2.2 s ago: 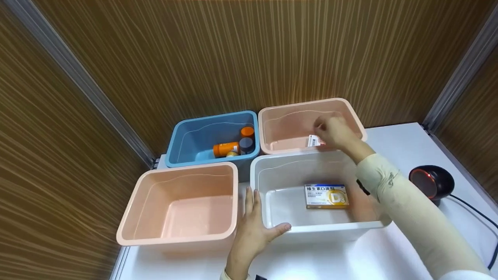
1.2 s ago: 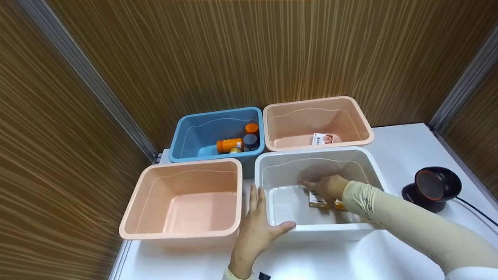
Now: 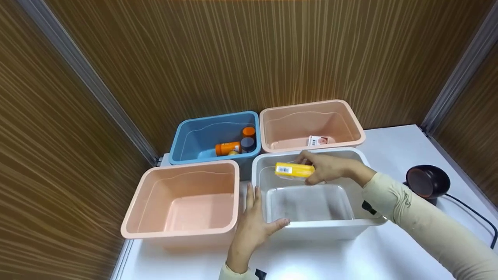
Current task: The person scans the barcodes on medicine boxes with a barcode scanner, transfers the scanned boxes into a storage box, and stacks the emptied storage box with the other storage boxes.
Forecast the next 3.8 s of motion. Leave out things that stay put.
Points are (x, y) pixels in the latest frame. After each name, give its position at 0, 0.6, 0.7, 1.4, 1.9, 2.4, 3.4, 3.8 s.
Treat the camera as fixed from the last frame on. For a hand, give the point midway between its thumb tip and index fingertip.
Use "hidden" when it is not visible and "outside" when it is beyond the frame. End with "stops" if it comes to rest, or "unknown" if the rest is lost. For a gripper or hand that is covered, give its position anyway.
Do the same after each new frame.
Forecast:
yellow and white vitamin D medicine box: (297, 171) (308, 150) (313, 146) (355, 158) (386, 174) (416, 188) (410, 203) (420, 158)
right hand: (304, 172) (321, 147) (327, 144) (369, 148) (401, 169) (439, 185) (431, 199) (436, 158)

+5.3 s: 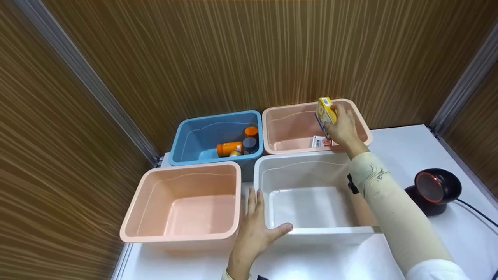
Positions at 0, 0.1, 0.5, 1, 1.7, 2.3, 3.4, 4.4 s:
yellow and white vitamin D medicine box: (326, 114) (326, 115) (323, 113) (323, 114) (316, 138) stops
left hand: (279, 203) (279, 203) (280, 203) (279, 203) (279, 202) (279, 203) (279, 202) (264, 183)
right hand: (333, 114) (333, 115) (329, 114) (328, 114) (330, 115) (335, 103) (376, 157) (382, 180)

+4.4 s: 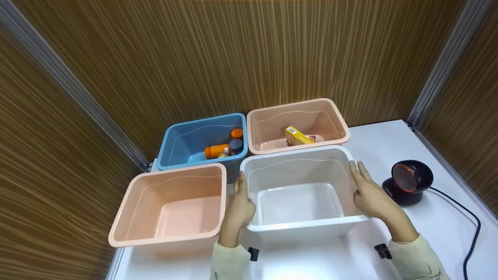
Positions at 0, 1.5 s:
right hand: (359, 173) (370, 180)

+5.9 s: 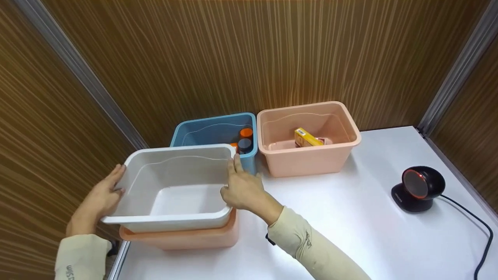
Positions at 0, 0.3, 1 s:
white plastic storage box: (176, 187) (179, 193) (183, 198)
left hand: (130, 175) (134, 181) (140, 189)
right hand: (231, 170) (231, 175) (233, 181)

